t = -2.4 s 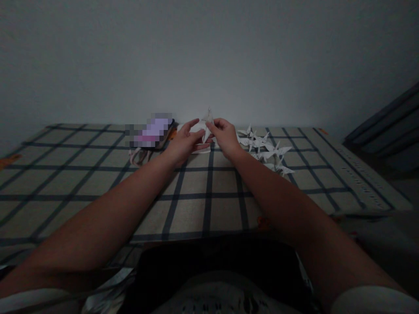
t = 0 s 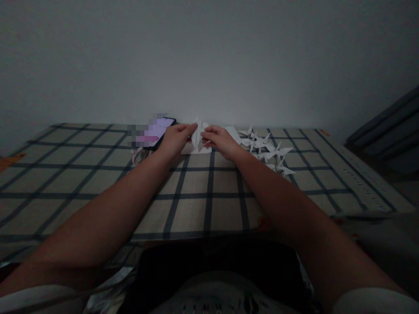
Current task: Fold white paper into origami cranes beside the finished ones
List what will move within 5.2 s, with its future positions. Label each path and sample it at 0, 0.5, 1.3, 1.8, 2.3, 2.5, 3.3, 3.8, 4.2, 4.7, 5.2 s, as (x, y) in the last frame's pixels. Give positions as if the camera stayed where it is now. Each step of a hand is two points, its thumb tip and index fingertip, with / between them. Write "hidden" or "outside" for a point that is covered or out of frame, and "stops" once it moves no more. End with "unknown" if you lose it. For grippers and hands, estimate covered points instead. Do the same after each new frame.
partly folded white paper crane: (198, 134) (202, 143) (201, 136) (203, 132) (205, 126) (202, 129) (198, 136) (200, 137) (201, 135) (204, 132) (203, 130)
left hand: (198, 124)/(195, 132) (207, 134)/(203, 141) (205, 134)/(195, 143) (206, 134)/(202, 139) (206, 138)/(206, 135) (204, 130)/(203, 134) (201, 133)/(198, 135) (202, 134)/(198, 138) stops
right hand: (198, 132)/(203, 135) (202, 127)/(210, 133) (205, 121)/(208, 132) (204, 127)/(208, 131) (206, 127)/(209, 126) (202, 130)/(206, 126) (200, 136)/(199, 134) (202, 133)/(202, 136) (204, 128)/(205, 132) (204, 129)/(207, 124) (204, 128)/(206, 132)

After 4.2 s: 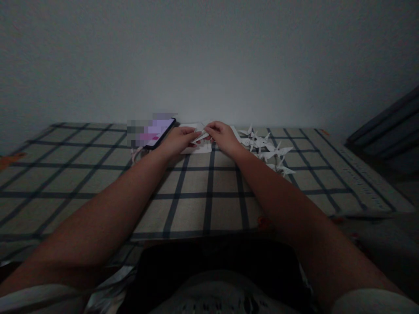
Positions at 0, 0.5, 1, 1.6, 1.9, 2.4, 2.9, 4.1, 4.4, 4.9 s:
partly folded white paper crane: (201, 134) (204, 132) (203, 130) (202, 132) (202, 135) (200, 133) (198, 132) (191, 125) stops
left hand: (204, 133)/(202, 138) (204, 132)/(201, 138) (205, 133)/(200, 138) (205, 136)/(198, 140) (206, 136)/(201, 139) (202, 130)/(196, 135) (203, 130)/(196, 135) (201, 126)/(199, 127) stops
right hand: (204, 128)/(205, 131) (204, 128)/(207, 124) (204, 127)/(206, 131) (204, 129)/(204, 134) (204, 131)/(206, 136) (202, 126)/(203, 135) (199, 134)/(201, 140) (201, 128)/(203, 129) stops

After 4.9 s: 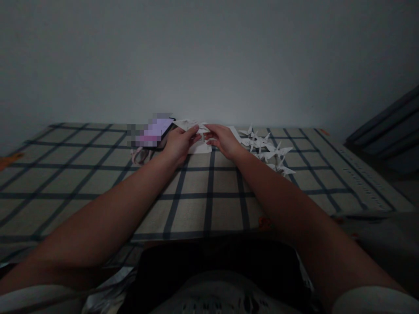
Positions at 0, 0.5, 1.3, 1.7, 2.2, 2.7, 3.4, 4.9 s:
right hand: (206, 126)/(202, 129) (202, 130)/(202, 132) (203, 129)/(204, 134) (202, 129)/(204, 135) (200, 130)/(202, 134) (200, 131)/(202, 137) (200, 133)/(202, 140) (197, 133)/(203, 141)

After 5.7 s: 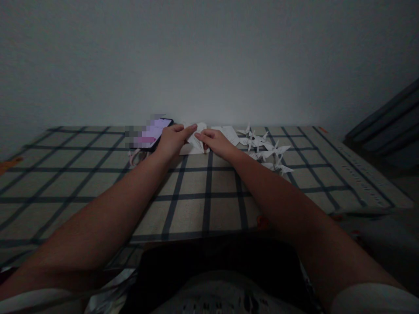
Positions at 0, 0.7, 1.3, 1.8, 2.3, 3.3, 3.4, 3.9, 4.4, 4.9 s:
partly folded white paper crane: (196, 137) (197, 134) (197, 134) (197, 130) (198, 130) (200, 134) (200, 134) (201, 135) (200, 136) (205, 130)
left hand: (196, 127)/(187, 133) (197, 130)/(192, 132) (196, 130)/(190, 132) (200, 129)/(191, 133) (200, 130)/(194, 131) (201, 130)/(199, 131) (201, 130)/(199, 132) (200, 130)/(198, 133) (199, 129)/(200, 131) (206, 132)/(203, 139)
right hand: (194, 134)/(201, 145) (200, 130)/(203, 125) (198, 137)/(198, 136) (200, 129)/(202, 132) (199, 129)/(202, 129) (201, 127)/(203, 133) (201, 127)/(203, 133) (201, 128)/(203, 133) (199, 130)/(203, 136) (202, 125)/(207, 131)

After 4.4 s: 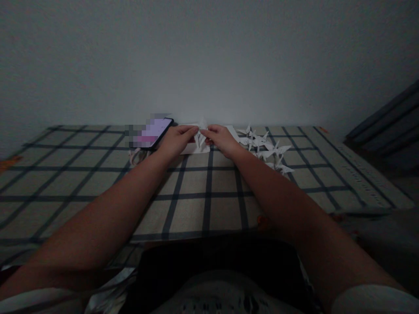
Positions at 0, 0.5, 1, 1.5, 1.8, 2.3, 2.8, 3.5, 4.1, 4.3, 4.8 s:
partly folded white paper crane: (200, 135) (205, 129) (207, 127) (206, 127) (200, 133) (198, 136) (200, 136) (199, 129) stops
left hand: (200, 128)/(200, 131) (206, 132)/(204, 139) (207, 132)/(207, 136) (207, 134)/(206, 139) (201, 129)/(198, 132) (197, 129)/(195, 135) (203, 131)/(197, 133) (199, 129)/(193, 126) (193, 126)/(194, 125) (193, 127)/(194, 124) (196, 130)/(195, 123)
right hand: (199, 130)/(203, 135) (202, 124)/(207, 131) (205, 122)/(210, 130) (205, 121)/(210, 129) (199, 130)/(202, 135) (197, 133)/(204, 139) (200, 125)/(204, 136) (201, 126)/(205, 130) (205, 127)/(199, 125) (200, 133)/(195, 128) (199, 136)/(195, 132)

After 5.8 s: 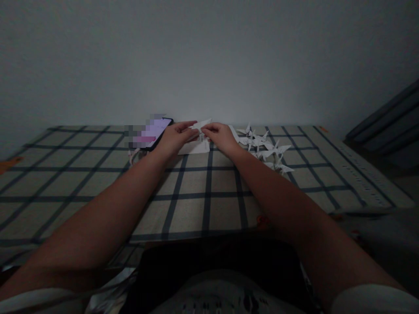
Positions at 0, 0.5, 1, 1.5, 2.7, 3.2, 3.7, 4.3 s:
partly folded white paper crane: (200, 128) (200, 129) (199, 126) (199, 132) (195, 124) (190, 126) (190, 127) (194, 133)
left hand: (198, 132)/(197, 123) (200, 136)/(197, 125) (198, 133)/(196, 124) (200, 138)/(197, 126) (198, 130)/(192, 124) (193, 128)/(185, 121) (191, 128)/(188, 123) (196, 130)/(194, 129)
right hand: (201, 130)/(201, 131) (201, 131)/(201, 131) (200, 129)/(201, 133) (202, 127)/(202, 135) (196, 133)/(198, 140) (197, 134)/(197, 140) (199, 131)/(199, 133) (196, 139)/(195, 134)

